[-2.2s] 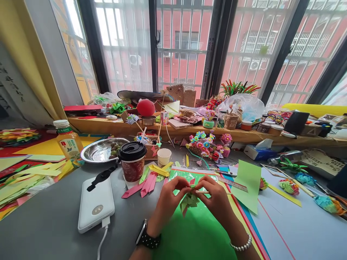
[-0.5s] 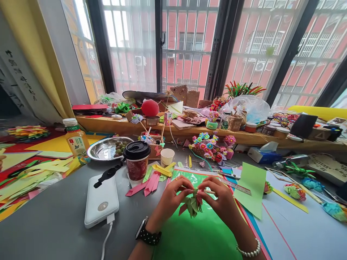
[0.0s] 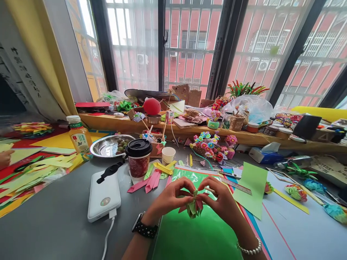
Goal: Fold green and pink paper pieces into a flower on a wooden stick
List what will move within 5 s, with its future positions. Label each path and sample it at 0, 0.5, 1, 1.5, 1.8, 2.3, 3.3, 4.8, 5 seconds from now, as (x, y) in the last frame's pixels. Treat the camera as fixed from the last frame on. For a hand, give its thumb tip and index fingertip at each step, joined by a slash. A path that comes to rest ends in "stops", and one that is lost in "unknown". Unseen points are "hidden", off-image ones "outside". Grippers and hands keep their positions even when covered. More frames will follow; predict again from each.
green and pink paper flower: (194, 204) (195, 205) (193, 210) (195, 210) (194, 207) (194, 204) (193, 202) (193, 195) (194, 194)
left hand: (195, 198)/(195, 194) (196, 199)/(195, 194) (197, 204)/(193, 197) (195, 204)/(193, 199) (196, 200)/(192, 196) (195, 197)/(192, 196) (191, 191)/(192, 193) (190, 188)/(194, 191) (191, 187)/(193, 189)

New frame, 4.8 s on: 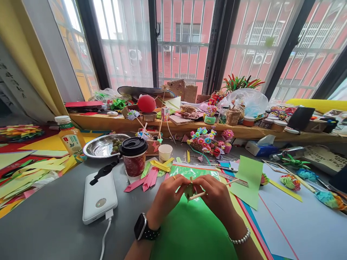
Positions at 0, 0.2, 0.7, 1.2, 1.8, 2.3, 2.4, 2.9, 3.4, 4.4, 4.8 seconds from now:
green and pink paper flower: (190, 191) (191, 190) (190, 190) (190, 188) (193, 180) (193, 180) (192, 180) (192, 181) (187, 196) (186, 193) (186, 193)
left hand: (187, 184)/(191, 187) (188, 183)/(190, 185) (187, 183)/(189, 183) (185, 179)/(184, 172) (195, 187)/(193, 173) (195, 187)/(192, 175) (194, 187)/(191, 176) (195, 187)/(192, 176) (191, 184)/(190, 184) (191, 181)/(187, 181) (189, 180)/(186, 181)
right hand: (196, 184)/(192, 186) (197, 184)/(193, 185) (197, 184)/(192, 185) (199, 182)/(193, 180) (204, 179)/(197, 174) (201, 180)/(196, 179) (201, 180)/(195, 178) (202, 180)/(195, 177) (196, 188)/(191, 189) (198, 186)/(195, 188) (197, 188)/(195, 191)

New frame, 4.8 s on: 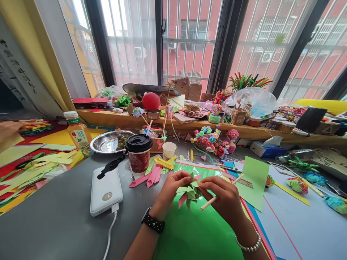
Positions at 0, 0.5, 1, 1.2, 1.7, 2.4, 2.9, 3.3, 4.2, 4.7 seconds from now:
green and pink paper flower: (190, 191) (193, 188) (198, 176) (199, 176) (196, 172) (197, 174) (197, 175) (196, 175) (190, 171) (190, 170)
thin wooden stick: (221, 193) (222, 189) (219, 180) (220, 182) (221, 186) (221, 182) (220, 182) (221, 183) (219, 175) (208, 181)
left hand: (194, 179)/(190, 179) (193, 179)/(193, 178) (193, 181)/(199, 182) (194, 181)/(197, 178) (200, 180)/(192, 163) (199, 183)/(198, 171) (201, 184)/(195, 176) (201, 184)/(196, 176) (191, 179)/(187, 169) (192, 181)/(189, 170)
right hand: (202, 186)/(199, 189) (204, 182)/(199, 180) (205, 178)/(205, 179) (206, 178)/(207, 180) (207, 179)/(203, 179) (206, 178)/(205, 182) (208, 178)/(204, 181) (208, 177)/(205, 179) (220, 173)/(214, 174) (207, 184)/(206, 181)

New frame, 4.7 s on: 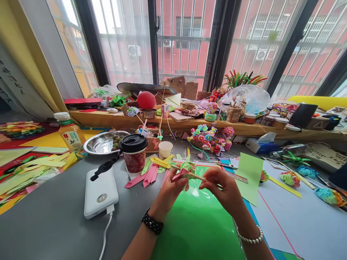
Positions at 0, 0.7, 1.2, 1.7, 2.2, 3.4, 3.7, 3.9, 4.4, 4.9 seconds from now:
green and pink paper flower: (185, 169) (190, 175) (193, 178) (194, 183) (192, 182) (194, 179) (196, 174) (191, 177) (187, 174) (187, 173)
thin wooden stick: (203, 179) (213, 184) (224, 183) (223, 185) (221, 184) (218, 188) (213, 177) (213, 182) stops
left hand: (188, 179)/(184, 168) (194, 181)/(190, 170) (192, 179)/(194, 178) (193, 185)/(193, 185) (190, 183)/(191, 183) (193, 182)/(196, 181) (181, 168)/(180, 161) (177, 164)/(185, 164) (183, 171)/(185, 162) (183, 171)/(187, 168)
right hand: (202, 182)/(201, 178) (199, 181)/(199, 183) (197, 180)/(195, 181) (197, 185)/(195, 185) (194, 183)/(191, 183) (195, 179)/(195, 184) (201, 173)/(200, 178) (197, 178)/(196, 181) (192, 184)/(191, 186) (193, 183)/(191, 183)

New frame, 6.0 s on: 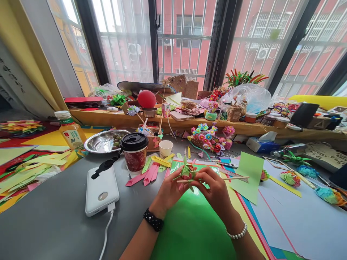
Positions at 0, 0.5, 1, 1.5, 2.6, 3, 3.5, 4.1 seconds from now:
green and pink paper flower: (188, 172) (189, 172) (187, 173) (188, 176) (186, 180) (185, 180) (188, 179) (190, 181)
left hand: (183, 169)/(189, 166) (184, 170)/(190, 167) (183, 169)/(188, 168) (184, 172)/(189, 166) (191, 191)/(192, 170) (193, 189)/(191, 174) (193, 190)/(192, 171) (192, 193)/(193, 170)
right hand: (193, 181)/(193, 181) (193, 182)/(194, 183) (190, 186)/(193, 181) (198, 181)/(193, 186) (194, 183)/(193, 189) (193, 182)/(193, 188) (196, 184)/(195, 177) (194, 188)/(192, 173)

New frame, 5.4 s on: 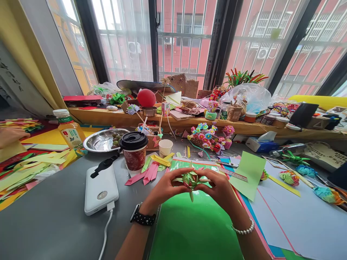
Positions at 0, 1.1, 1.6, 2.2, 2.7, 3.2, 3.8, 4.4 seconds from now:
green and pink paper flower: (190, 181) (188, 170) (187, 177) (188, 179) (189, 178) (194, 178) (195, 181) (197, 177)
thin wooden stick: (213, 181) (217, 178) (216, 179) (216, 179) (216, 175) (217, 175) (212, 178) (214, 182)
left hand: (192, 190)/(193, 170) (184, 173)/(186, 165) (184, 169)/(191, 179) (188, 171)/(196, 183) (184, 169)/(195, 182) (182, 166)/(184, 174) (196, 183)/(200, 183) (193, 179)/(196, 175)
right hand: (194, 185)/(192, 173) (201, 177)/(200, 168) (202, 177)/(201, 173) (202, 176)/(202, 176) (203, 173)/(204, 173) (206, 171)/(208, 178) (200, 174)/(205, 182) (200, 177)/(197, 172)

